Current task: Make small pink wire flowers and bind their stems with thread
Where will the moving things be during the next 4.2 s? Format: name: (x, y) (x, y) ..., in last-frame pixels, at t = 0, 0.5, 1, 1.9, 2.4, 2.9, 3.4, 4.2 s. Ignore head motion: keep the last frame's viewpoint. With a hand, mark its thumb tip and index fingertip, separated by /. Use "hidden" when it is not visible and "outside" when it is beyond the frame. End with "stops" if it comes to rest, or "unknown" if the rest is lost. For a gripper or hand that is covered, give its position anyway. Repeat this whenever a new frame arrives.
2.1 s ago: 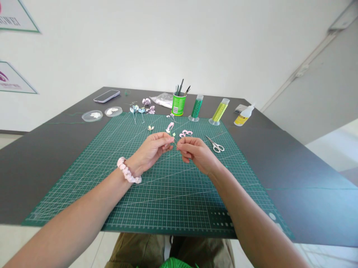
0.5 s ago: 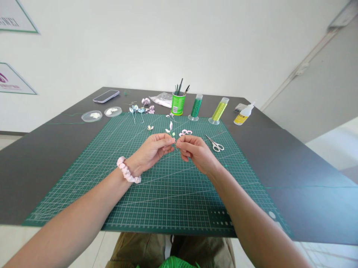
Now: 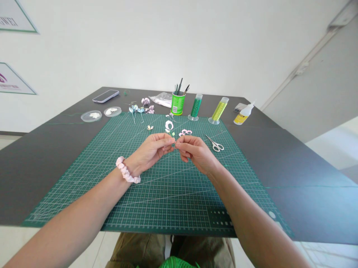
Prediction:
left hand: (178, 140)/(168, 148) (177, 139)/(167, 148) (177, 138)/(167, 148) (178, 138)/(169, 149) (178, 137)/(169, 148) (177, 138)/(170, 147) (178, 138)/(168, 148) (179, 140)/(174, 144)

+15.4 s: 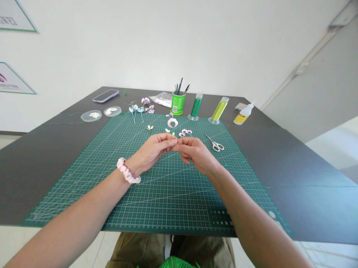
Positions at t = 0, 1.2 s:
right hand: (170, 147)/(177, 153) (176, 143)/(180, 150)

